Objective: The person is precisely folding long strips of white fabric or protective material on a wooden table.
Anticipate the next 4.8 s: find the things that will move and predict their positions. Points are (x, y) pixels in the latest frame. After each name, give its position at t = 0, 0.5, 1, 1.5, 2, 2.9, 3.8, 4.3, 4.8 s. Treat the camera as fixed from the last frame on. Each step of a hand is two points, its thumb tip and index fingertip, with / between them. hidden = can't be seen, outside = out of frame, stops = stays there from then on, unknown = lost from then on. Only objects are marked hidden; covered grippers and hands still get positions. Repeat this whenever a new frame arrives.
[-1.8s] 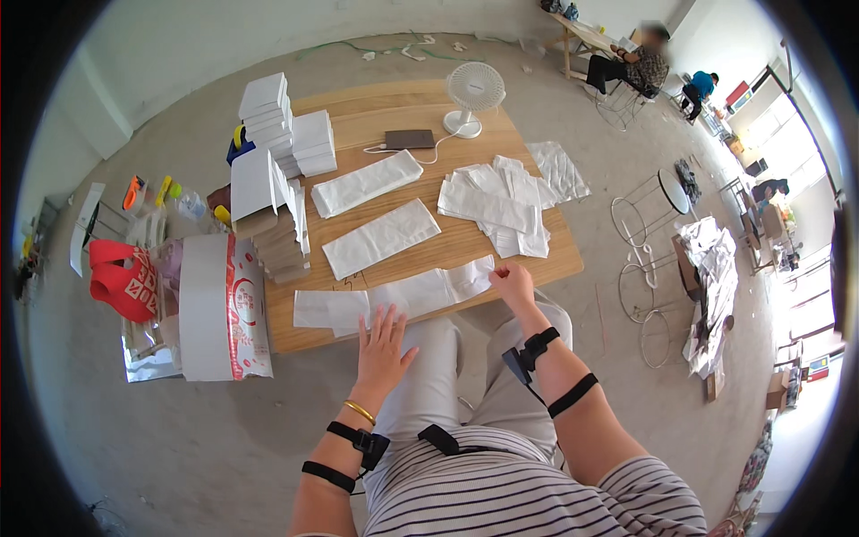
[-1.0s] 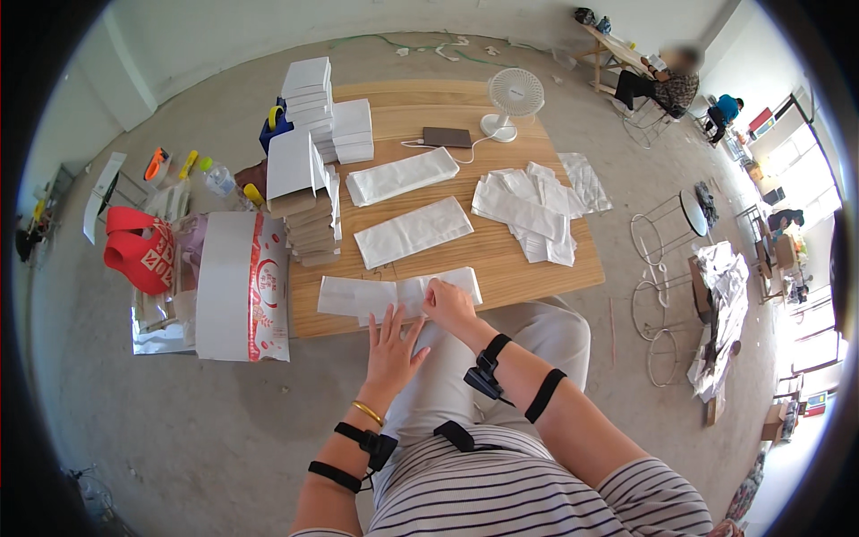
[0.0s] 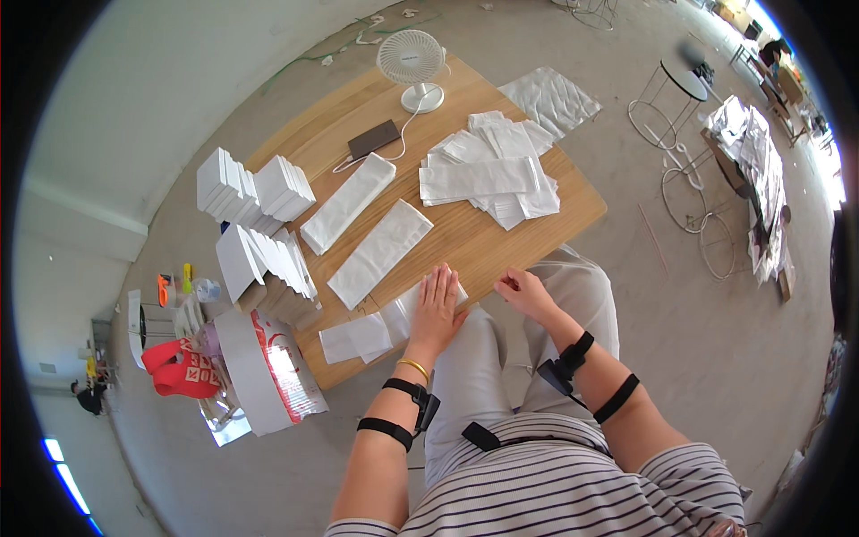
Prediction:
white fabric strip: (397, 320) (402, 320) (376, 333) (386, 330) (418, 307) (433, 294) (435, 292) (435, 294) (454, 284)
left hand: (466, 311)/(453, 271) (453, 319)/(453, 280) (432, 321)/(405, 288) (337, 349)/(326, 355) (428, 310)/(413, 305) (439, 342)/(413, 313) (433, 348)/(415, 313) (421, 338)/(374, 317) (481, 308)/(441, 281)
right hand: (494, 285)/(501, 287) (502, 287)/(506, 286) (458, 323)/(442, 296) (463, 327)/(453, 309) (444, 286)/(437, 281) (477, 271)/(469, 272) (432, 339)/(415, 298) (429, 336)/(415, 294) (486, 297)/(488, 266)

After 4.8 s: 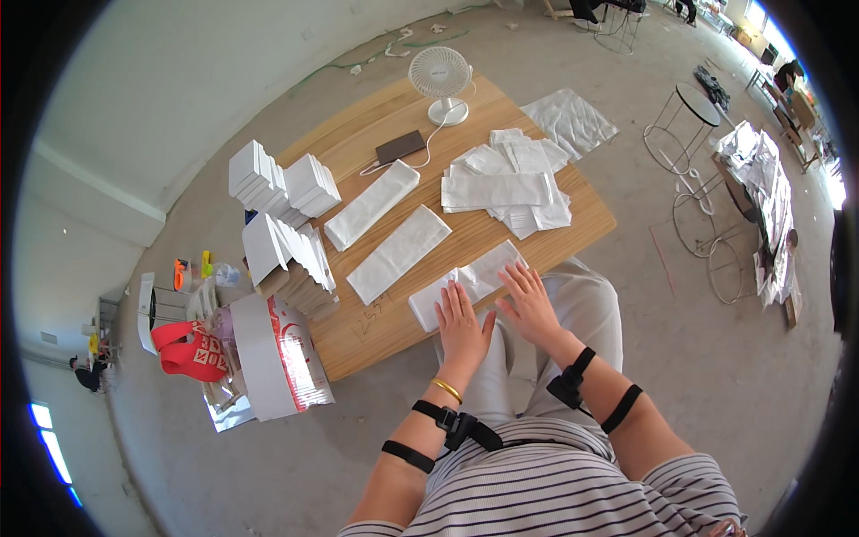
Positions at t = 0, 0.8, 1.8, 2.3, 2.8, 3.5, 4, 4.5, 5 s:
white fabric strip: (470, 282) (454, 284) (446, 278) (448, 282) (464, 287) stops
white fabric strip: (399, 254) (399, 254) (399, 254) (399, 253) (384, 255) (395, 310) (395, 309) (409, 306) (414, 307)
left hand: (493, 312)/(456, 284) (451, 335)/(425, 303) (453, 337)/(430, 304) (426, 277)/(407, 254) (407, 301)/(379, 275) (391, 343)/(369, 317) (435, 322)/(423, 310) (424, 312)/(416, 318) (399, 312)/(393, 317)
right hand: (498, 302)/(502, 273) (465, 289)/(469, 279) (454, 322)/(444, 284) (473, 305)/(472, 274) (443, 280)/(448, 268) (423, 285)/(426, 291) (434, 297)/(447, 297) (430, 284)/(438, 284) (439, 298)/(446, 295)

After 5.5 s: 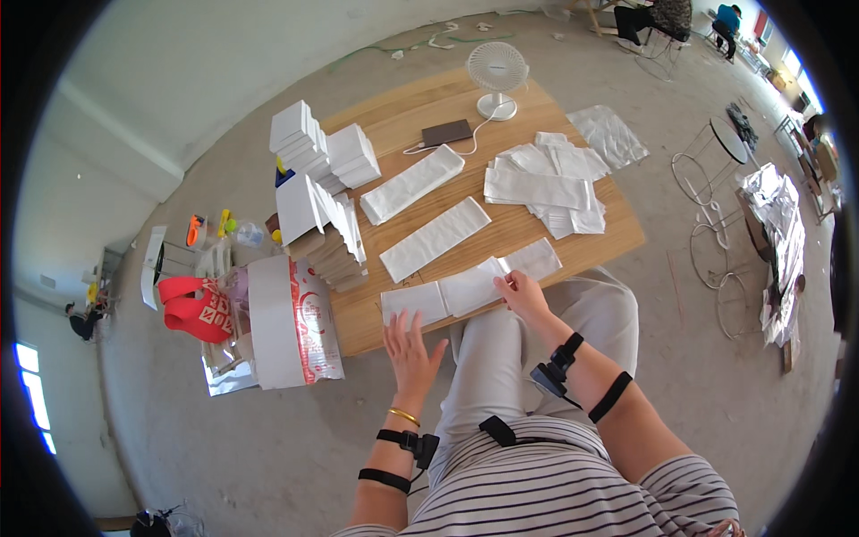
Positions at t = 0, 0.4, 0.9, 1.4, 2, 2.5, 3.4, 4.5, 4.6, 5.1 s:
white fabric strip: (523, 266) (523, 266) (537, 251) (542, 247) (510, 259) (449, 282) (485, 279) (487, 289) stops
white fabric strip: (446, 295) (441, 299) (447, 295) (444, 298) (443, 301) (420, 308) (423, 309) (416, 308) (413, 309) (446, 290)
right hand: (492, 285)/(501, 290) (497, 291)/(505, 291) (523, 276)/(531, 275) (549, 266)/(560, 257) (527, 262)/(536, 257) (460, 298)/(460, 292) (538, 277)/(543, 280) (523, 289)/(526, 292) (522, 290)/(524, 293) (469, 293)/(468, 287)

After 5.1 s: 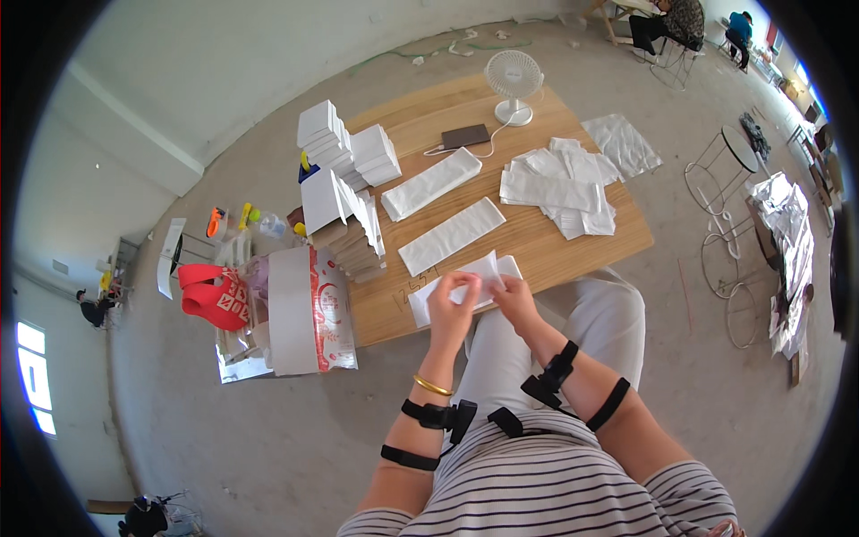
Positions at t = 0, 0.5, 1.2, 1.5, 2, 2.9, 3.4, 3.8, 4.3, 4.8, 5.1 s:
white fabric strip: (462, 285) (492, 279) (503, 276) stops
left hand: (472, 283)/(467, 280) (487, 319)/(467, 288) (487, 319)/(468, 288) (485, 322)/(470, 290) (479, 330)/(472, 290) (480, 333)/(462, 296) (470, 340)/(441, 303) (506, 327)/(485, 285) (485, 314)/(464, 280) (483, 324)/(465, 289) (487, 329)/(474, 292)
right hand: (484, 288)/(483, 282) (535, 267)/(529, 267) (550, 261)/(545, 263) (555, 261)/(557, 258) (482, 328)/(473, 282) (513, 310)/(518, 271) (489, 324)/(484, 288) (517, 306)/(521, 274) (516, 299)/(517, 284) (496, 286)/(503, 283) (500, 286)/(507, 284)

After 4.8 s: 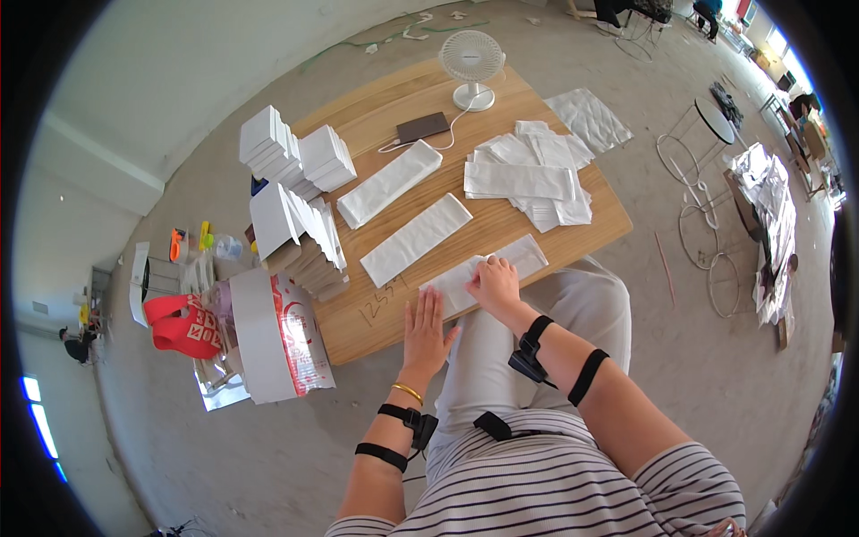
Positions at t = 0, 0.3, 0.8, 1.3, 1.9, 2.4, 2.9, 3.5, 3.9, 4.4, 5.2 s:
white fabric strip: (481, 275) (476, 277) (475, 278) (475, 277) (489, 272) (505, 269) (531, 282) (531, 282) (531, 282) (531, 282) (523, 262)
white fabric strip: (416, 239) (416, 239) (416, 239) (416, 239) (414, 239) (419, 229) (401, 258) (404, 278) (428, 306) (417, 301) (420, 304)
right hand: (469, 285)/(476, 281) (473, 285)/(481, 282) (479, 283)/(488, 280) (469, 299)/(468, 271) (490, 293)/(494, 260) (497, 294)/(497, 268) (415, 273)/(418, 259) (440, 273)/(452, 281) (484, 294)/(490, 294) (484, 287)/(487, 286) (538, 254)/(546, 252)

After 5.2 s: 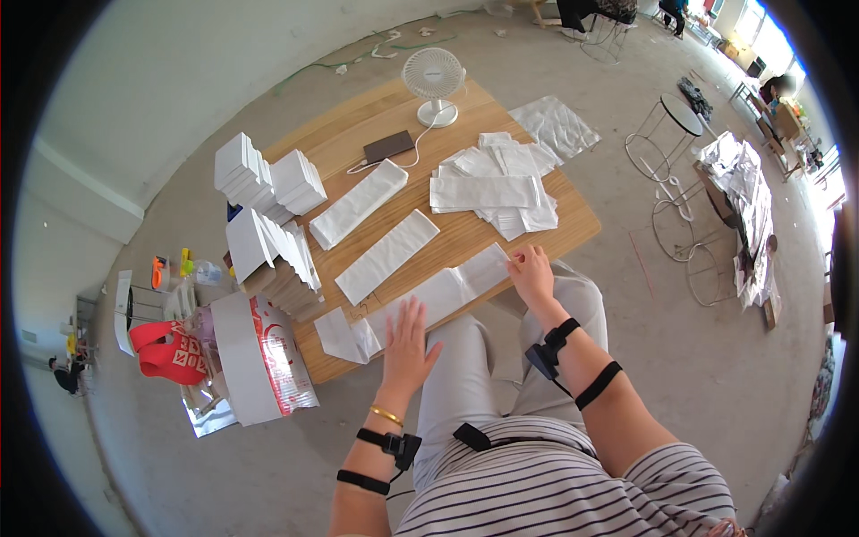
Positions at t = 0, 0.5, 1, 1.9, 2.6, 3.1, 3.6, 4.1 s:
white fabric strip: (483, 270) (474, 267) (422, 296) (431, 299) (432, 297) (433, 299) (433, 300) (439, 293)
white fabric strip: (395, 320) (398, 320) (374, 329) (369, 328) (374, 332) (372, 333) (367, 333) (395, 279)
left hand: (440, 341)/(418, 303) (475, 311)/(456, 275) (390, 363)/(378, 350) (408, 342)/(389, 326) (374, 355)/(353, 362) (359, 358)/(355, 363) (354, 350)/(350, 354) (404, 306)/(398, 302)
right hand: (508, 263)/(515, 259) (503, 262)/(507, 259) (423, 311)/(424, 304) (465, 282)/(471, 281) (424, 297)/(426, 302) (426, 292)/(425, 298) (441, 293)/(438, 298) (412, 300)/(411, 299)

